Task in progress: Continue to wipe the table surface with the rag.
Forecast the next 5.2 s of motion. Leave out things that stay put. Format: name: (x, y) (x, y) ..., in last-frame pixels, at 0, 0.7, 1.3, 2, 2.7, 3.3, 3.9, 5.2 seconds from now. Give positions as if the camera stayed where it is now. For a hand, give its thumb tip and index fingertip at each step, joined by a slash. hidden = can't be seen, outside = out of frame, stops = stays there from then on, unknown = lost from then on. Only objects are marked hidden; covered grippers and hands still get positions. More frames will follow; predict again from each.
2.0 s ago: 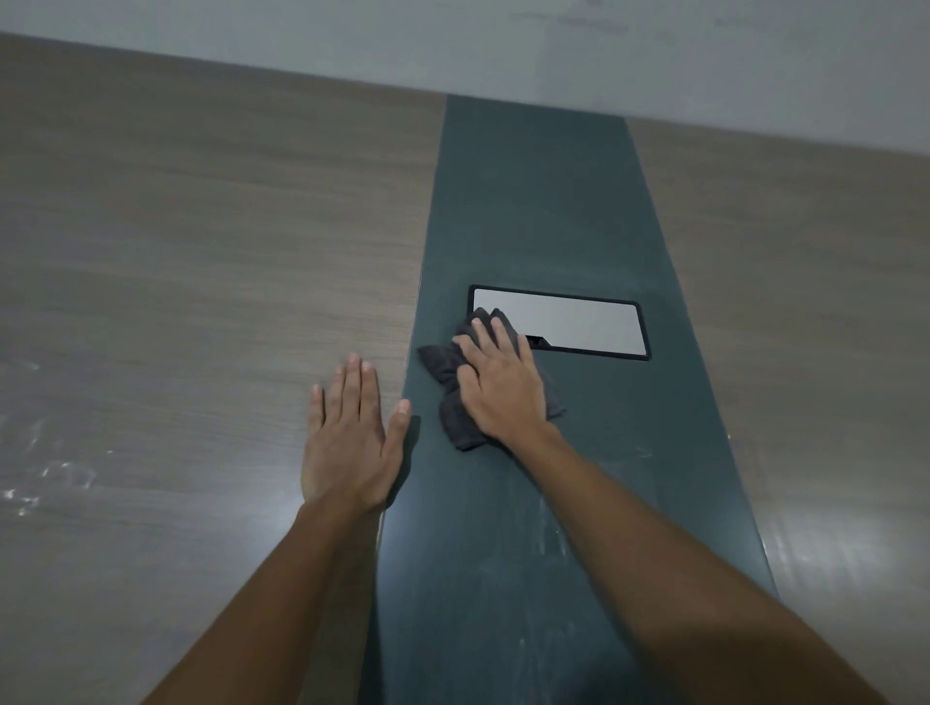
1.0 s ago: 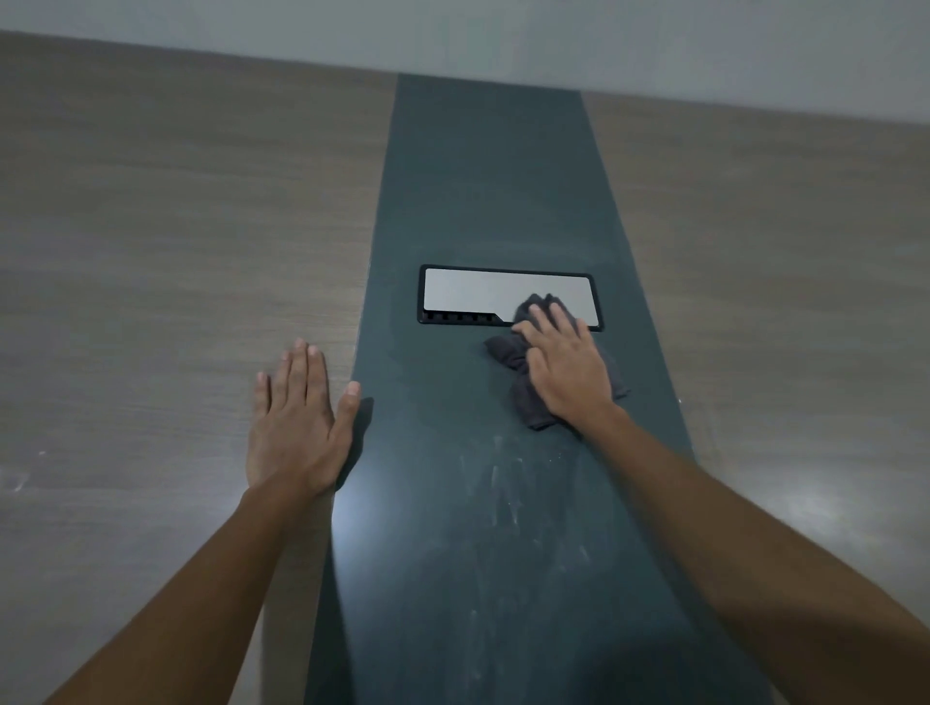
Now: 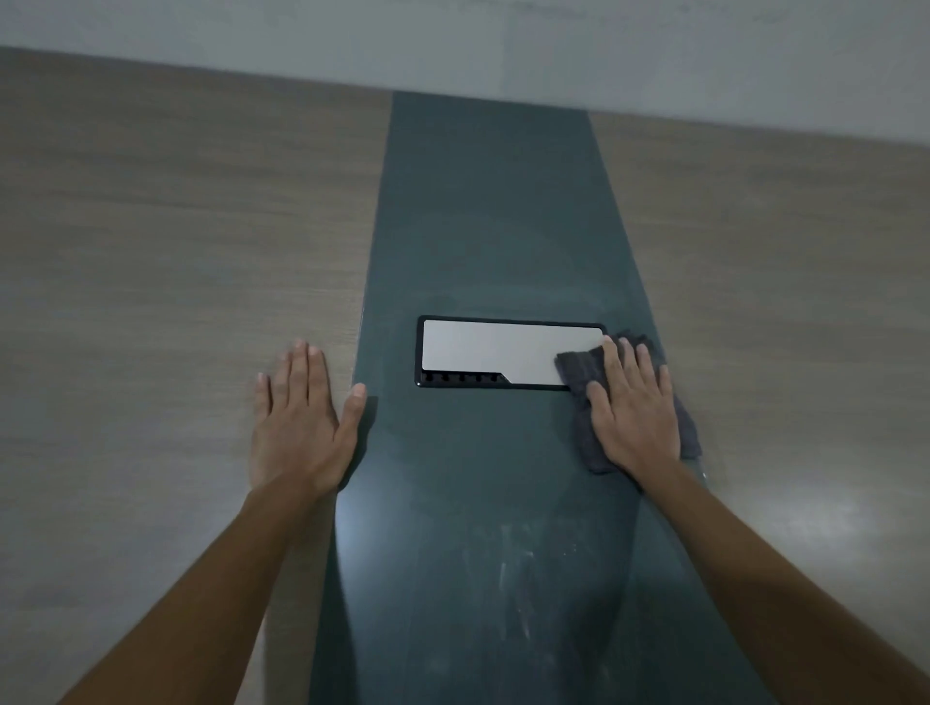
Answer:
dark gray rag: (626, 403) (503, 390) (452, 355) (399, 351) (374, 651) (413, 417) (359, 703) outside
left hand: (353, 387)/(308, 346) (346, 365)/(310, 330) (344, 365)/(308, 331) (315, 399)/(291, 357) (218, 694)/(197, 594) (222, 700)/(189, 601) outside outside
right hand: (598, 385)/(610, 343) (493, 378)/(497, 341) (429, 343)/(429, 306) (362, 344)/(368, 302) (320, 665)/(318, 578) (372, 422)/(376, 371) outside/(306, 644) outside

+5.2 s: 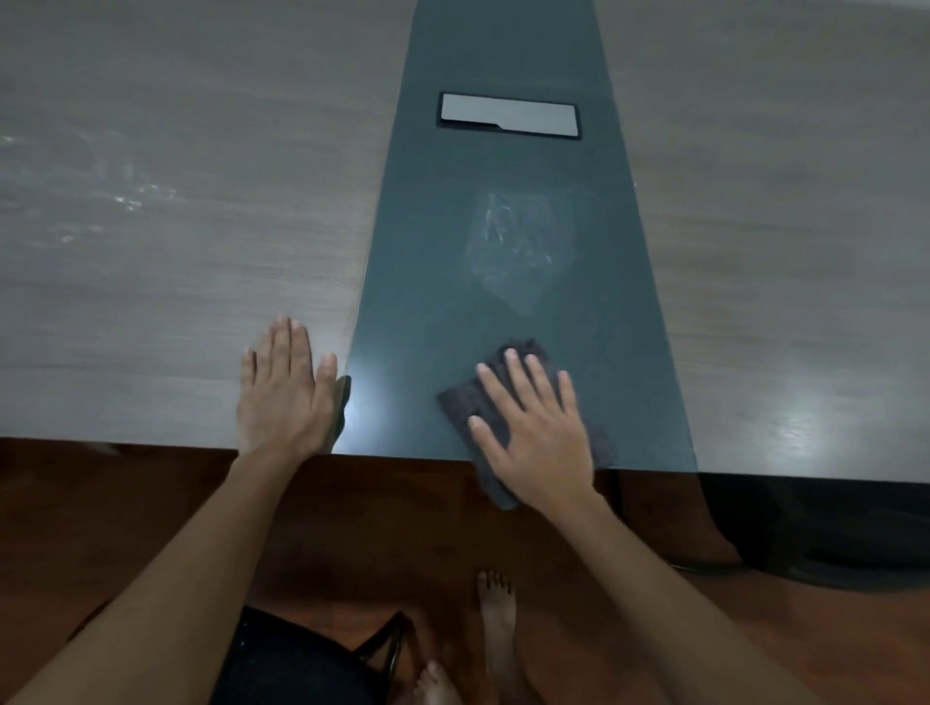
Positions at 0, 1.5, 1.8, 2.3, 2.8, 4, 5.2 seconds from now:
dark gray rag: (516, 422) (515, 263) (516, 302) (454, 228) (552, 213) (511, 202) (482, 141)
left hand: (324, 357)/(291, 324) (368, 263)/(342, 237) (370, 229)/(347, 207) (365, 209)/(344, 188) (365, 186)/(338, 172) (394, 163)/(370, 147) (392, 144)/(367, 130)
right hand: (479, 417)/(491, 369) (474, 259)/(492, 226) (485, 296)/(493, 260) (421, 235)/(431, 204) (520, 204)/(532, 179) (477, 204)/(484, 177) (457, 132)/(474, 107)

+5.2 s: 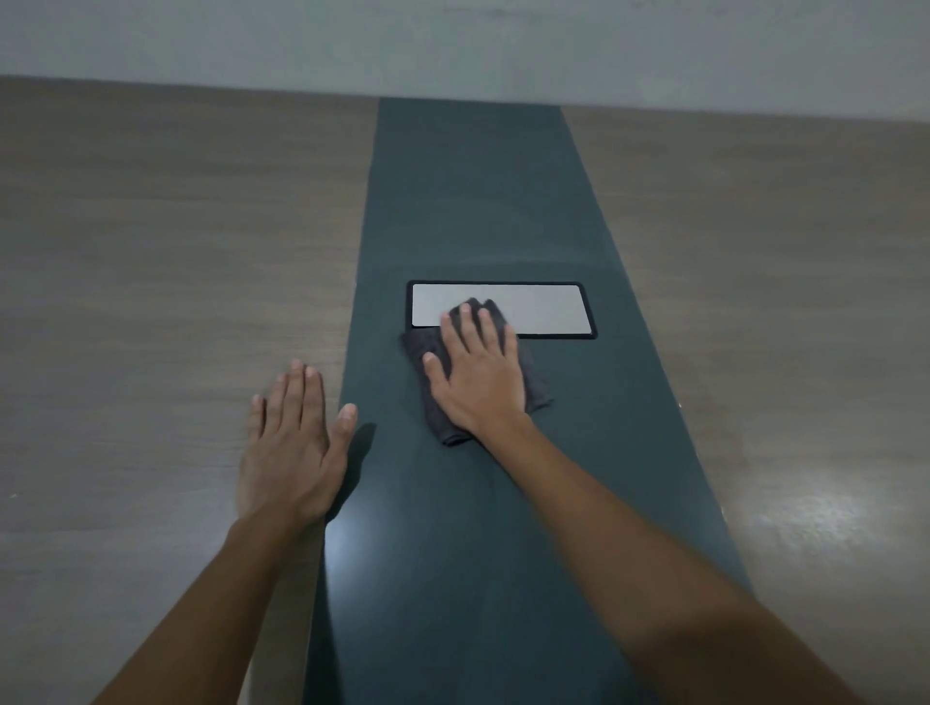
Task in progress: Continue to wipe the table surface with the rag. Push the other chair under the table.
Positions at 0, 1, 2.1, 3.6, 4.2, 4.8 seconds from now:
dark gray rag: (471, 371) (406, 325) outside outside stops
left hand: (343, 411)/(308, 368) (337, 396)/(307, 354) outside unknown
right hand: (434, 353)/(454, 311) (363, 312)/(380, 277) outside unknown

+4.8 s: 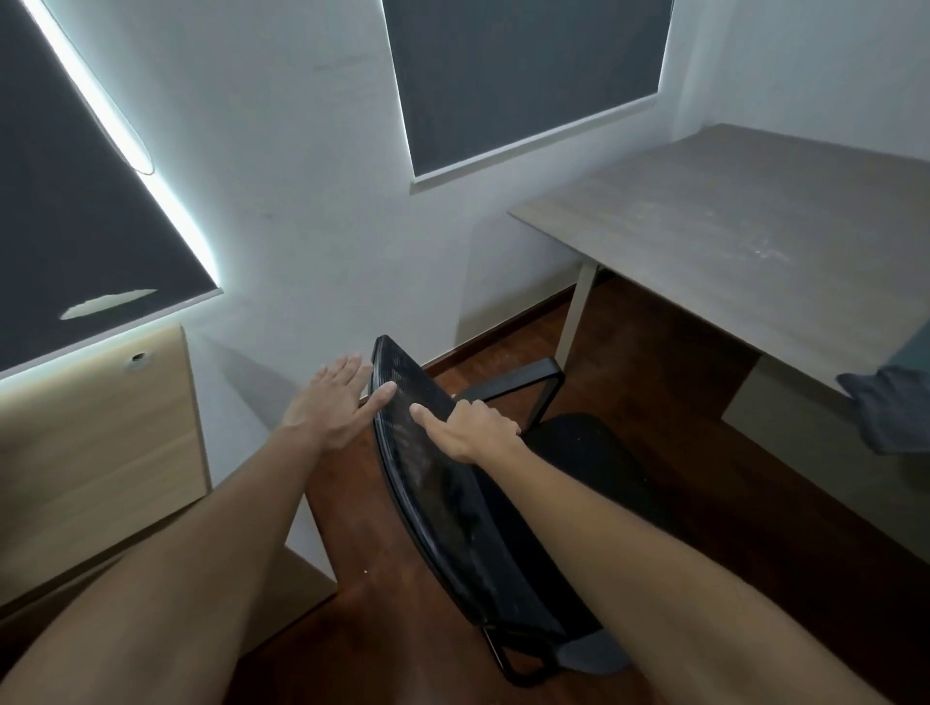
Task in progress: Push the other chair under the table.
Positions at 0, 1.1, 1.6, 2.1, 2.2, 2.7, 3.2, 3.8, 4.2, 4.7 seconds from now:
black mesh office chair with armrests: (501, 509) (509, 508) (498, 507) (535, 486) (552, 477) (607, 434) (654, 395) (666, 373) (660, 370) (704, 416)
left hand: (392, 388)/(367, 360) (422, 382)/(444, 360) (423, 379)/(447, 353) (486, 361)/(496, 342) (504, 355)/(512, 337) (592, 305)/(583, 298) (661, 261)/(636, 268) (684, 237)/(666, 238) (678, 232)/(662, 239) (724, 251)/(704, 256)
right hand: (414, 405)/(465, 409) (356, 427)/(442, 487) (375, 422)/(434, 475) (477, 399)/(530, 447) (505, 392)/(554, 440) (614, 337)/(654, 372) (692, 283)/(724, 324) (718, 253)/(744, 295) (708, 251)/(731, 292) (796, 256)/(810, 284)

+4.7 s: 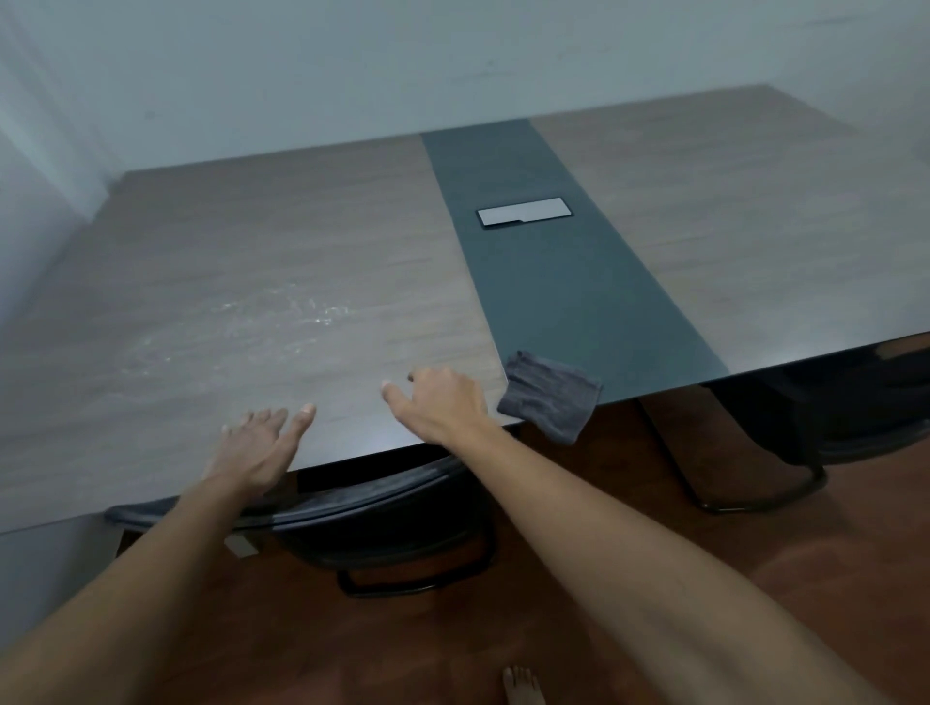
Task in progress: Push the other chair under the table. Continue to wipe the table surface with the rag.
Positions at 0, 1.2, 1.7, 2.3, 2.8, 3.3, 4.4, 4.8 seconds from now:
dark gray rag: (549, 394) (487, 349) (501, 376) (459, 240) (424, 246) (460, 353) (419, 294) (398, 323)
left hand: (316, 409)/(293, 408) (406, 383)/(372, 368) (406, 361)/(376, 342) (400, 278)/(374, 266) (397, 279)/(374, 270) (393, 339)/(371, 325) (333, 372)/(304, 355) (325, 369)/(304, 357)
right hand: (397, 376)/(426, 378) (448, 349)/(462, 325) (458, 372)/(473, 347) (429, 239)/(442, 225) (398, 252)/(405, 237) (425, 358)/(427, 331) (390, 307)/(387, 291) (372, 353)/(364, 332)

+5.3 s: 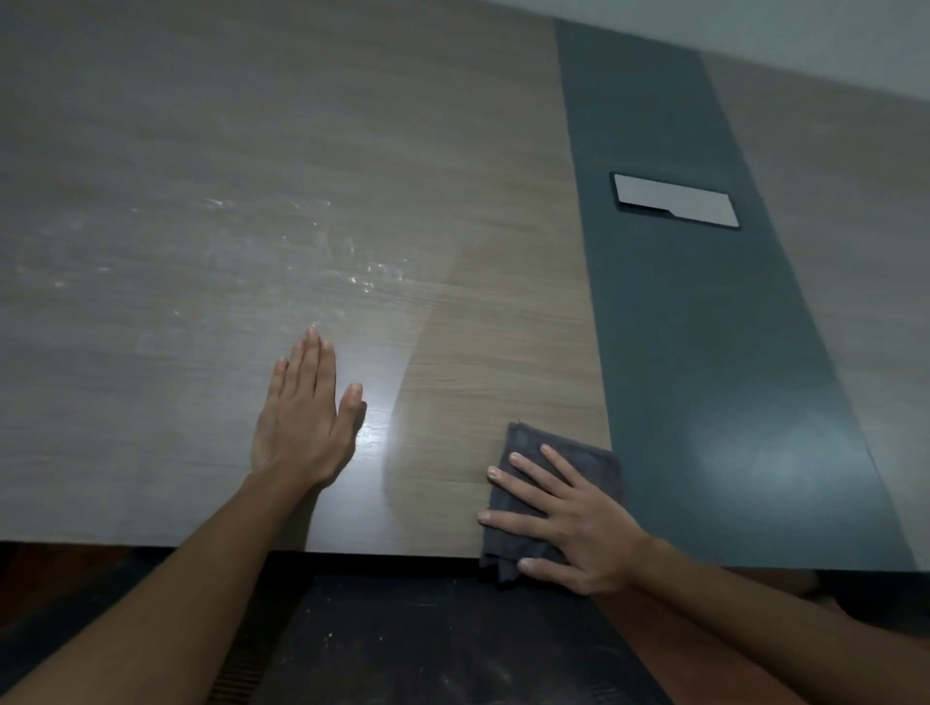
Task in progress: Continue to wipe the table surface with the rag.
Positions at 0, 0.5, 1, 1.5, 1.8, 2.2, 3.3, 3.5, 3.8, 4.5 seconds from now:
dark gray rag: (551, 501) (431, 484) (445, 330) (447, 175) (426, 219) (498, 298) (541, 225) (534, 185) (374, 166) (449, 178)
left hand: (350, 384)/(320, 343) (330, 368)/(302, 328) (309, 297)/(274, 265) (330, 268)/(291, 231) (329, 265)/(294, 233) (326, 211)/(290, 188) (324, 207)/(286, 181) (325, 210)/(286, 181) (304, 195)/(268, 172) (241, 209)/(205, 183)
right hand: (516, 552)/(484, 501) (386, 541)/(359, 483) (384, 338)/(396, 298) (399, 165)/(416, 147) (380, 211)/(394, 181) (455, 300)/(466, 262) (501, 212)/(510, 191) (490, 164)/(507, 145) (329, 165)/(334, 139) (398, 169)/(409, 142)

